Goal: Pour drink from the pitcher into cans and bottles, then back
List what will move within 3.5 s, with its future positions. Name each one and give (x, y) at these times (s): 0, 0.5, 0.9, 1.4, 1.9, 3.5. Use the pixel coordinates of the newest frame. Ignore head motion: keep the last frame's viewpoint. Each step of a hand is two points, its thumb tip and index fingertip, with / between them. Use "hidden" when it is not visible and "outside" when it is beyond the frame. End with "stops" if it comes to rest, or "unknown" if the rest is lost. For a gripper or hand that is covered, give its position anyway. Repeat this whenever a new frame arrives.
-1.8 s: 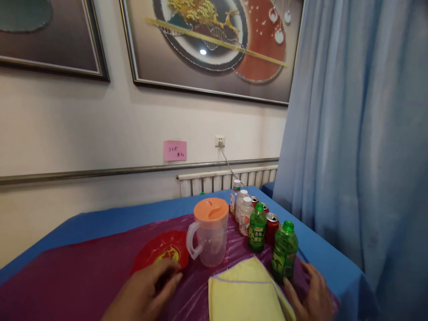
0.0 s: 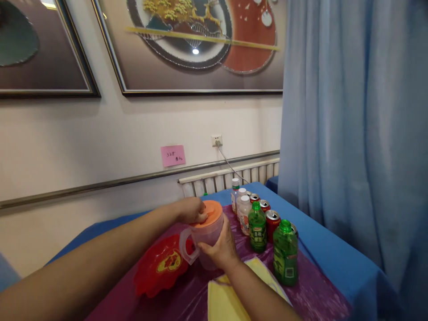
translucent plastic pitcher: (209, 241) (209, 242) (208, 242) (209, 240) (208, 242) (192, 257)
left hand: (206, 217)/(198, 223) (202, 210)/(209, 211) (211, 209)/(204, 211) (208, 215)/(199, 222) (205, 198)/(198, 207) (207, 253)/(209, 268)
right hand: (202, 244)/(222, 214) (202, 244)/(222, 214) (203, 244)/(222, 215) (203, 244)/(221, 215) (204, 247)/(222, 216) (209, 213)/(211, 209)

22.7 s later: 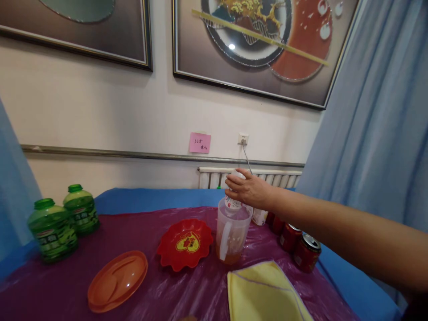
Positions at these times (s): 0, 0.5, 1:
clear bottle with white and pink label: (233, 193) (243, 194) (267, 225)
right hand: (234, 194)/(229, 193) (253, 193)/(243, 186) (265, 246)/(268, 218)

